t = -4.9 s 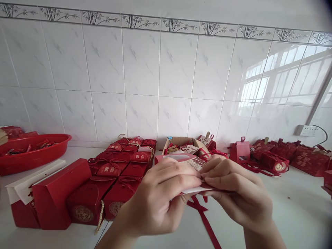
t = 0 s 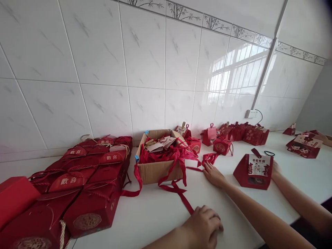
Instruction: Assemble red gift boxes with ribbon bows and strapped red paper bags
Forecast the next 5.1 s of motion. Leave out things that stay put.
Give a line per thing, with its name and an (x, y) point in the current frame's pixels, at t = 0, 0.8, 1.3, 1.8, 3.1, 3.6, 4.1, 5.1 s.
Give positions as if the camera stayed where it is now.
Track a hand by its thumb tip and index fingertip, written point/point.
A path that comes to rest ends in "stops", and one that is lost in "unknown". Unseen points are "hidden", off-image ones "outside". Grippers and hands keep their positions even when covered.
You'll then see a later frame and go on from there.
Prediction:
red gift box with ribbon bow: (223, 146) (223, 146) (223, 146) (207, 168) (208, 165) stops
loose red satin ribbon: (209, 160) (197, 247) (207, 219) (206, 214) hidden hidden (200, 191) (206, 228)
red leather handle strap: hidden hidden hidden hidden hidden hidden (218, 146) (217, 194)
red leather handle strap: hidden hidden hidden hidden hidden hidden (216, 146) (215, 196)
left hand: (216, 236)/(223, 231) (218, 235)/(219, 216) (201, 207)/(193, 187) (197, 200)/(183, 184) unknown

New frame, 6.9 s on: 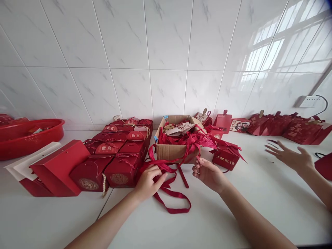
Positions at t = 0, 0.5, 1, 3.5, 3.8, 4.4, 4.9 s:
loose red satin ribbon: (167, 187) (168, 192) (169, 192) (148, 182) stops
red leather handle strap: (198, 162) (191, 168) (198, 165) (202, 155) (202, 153) (112, 103) (81, 103)
left hand: (166, 174)/(161, 182) (166, 181)/(169, 179) (165, 181)/(169, 179) (110, 121)/(121, 117) (164, 135)/(165, 150) (118, 113)/(121, 124) (87, 110)/(92, 117)
right hand: (199, 162)/(198, 164) (192, 170)/(192, 171) (192, 169)/(193, 169) (202, 162)/(198, 162) (204, 157)/(199, 160) (172, 129)/(176, 132) (176, 134)/(177, 133)

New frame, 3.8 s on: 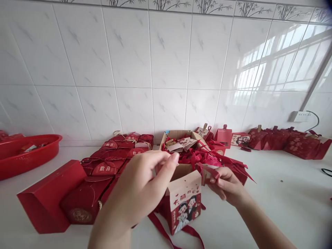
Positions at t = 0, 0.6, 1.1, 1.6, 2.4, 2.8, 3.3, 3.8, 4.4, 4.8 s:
red leather handle strap: (212, 173) (125, 126) (97, 129) (184, 136) (190, 169) (183, 155) (182, 156) (185, 152) (195, 153) (236, 123)
small gold rivet: hidden hidden hidden (193, 139) (191, 164) (196, 174) (193, 181) (203, 177) (200, 156) (250, 137)
left hand: (176, 158)/(176, 173) (131, 136)/(133, 147) (103, 135)/(106, 143) (159, 132)/(152, 125) (187, 169)/(190, 175) (183, 172)/(200, 169) (187, 177)/(199, 178) (197, 172)/(199, 174) (186, 154)/(187, 152) (181, 211)/(183, 177)
right hand: (215, 178)/(210, 181) (176, 144)/(180, 148) (180, 149)/(181, 148) (190, 142)/(193, 142) (193, 180)/(193, 173) (192, 183)/(197, 180) (190, 188)/(191, 183) (195, 181)/(204, 180) (199, 161)/(205, 161) (244, 140)/(247, 140)

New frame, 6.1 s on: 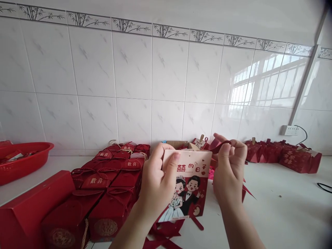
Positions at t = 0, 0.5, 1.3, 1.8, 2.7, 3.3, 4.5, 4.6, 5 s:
red paper bag with cartoon couple and cream flap: (184, 185) (178, 180) (184, 175) (191, 187) (177, 175) (199, 190) (194, 191) stops
red leather handle strap: (219, 146) (207, 150) (204, 158) (205, 169) (196, 166) (251, 165) (226, 181) stops
small gold rivet: hidden hidden hidden (200, 178) (180, 159) (204, 184) (201, 183) stops
left hand: (178, 153)/(175, 160) (171, 152)/(169, 158) (180, 164)/(184, 164) (205, 194)/(190, 184) (175, 163)/(171, 154) (197, 185)/(205, 188) (195, 184)/(204, 186) (195, 185)/(204, 186) (194, 186)/(201, 181)
right hand: (225, 143)/(225, 145) (198, 162)/(198, 164) (196, 160)/(202, 157) (200, 181)/(213, 188) (208, 171)/(211, 175) (245, 165)/(302, 163) (214, 177)/(201, 170) (215, 177)/(202, 171) (216, 178)/(203, 177)

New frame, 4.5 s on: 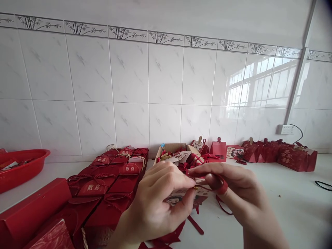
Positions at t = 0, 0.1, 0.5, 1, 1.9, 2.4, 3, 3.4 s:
red paper bag with cartoon couple and cream flap: (189, 195) (189, 196) (189, 197) (188, 200) (186, 196) (184, 197) (185, 212) (182, 208)
red leather handle strap: (219, 184) (220, 184) (218, 185) (221, 200) (214, 185) (215, 184) (204, 174) (197, 172)
left hand: (191, 188)/(198, 190) (191, 189)/(198, 189) (190, 189)/(195, 185) (196, 196)/(197, 190) (190, 191)/(189, 189) (193, 190)/(190, 178) (190, 184)/(194, 165) (189, 182)/(191, 179)
right hand: (209, 180)/(195, 174) (209, 180)/(196, 174) (210, 181)/(197, 181) (214, 199)/(202, 193) (193, 192)/(198, 187) (194, 189)/(204, 193) (194, 179)/(189, 176) (189, 178)/(185, 178)

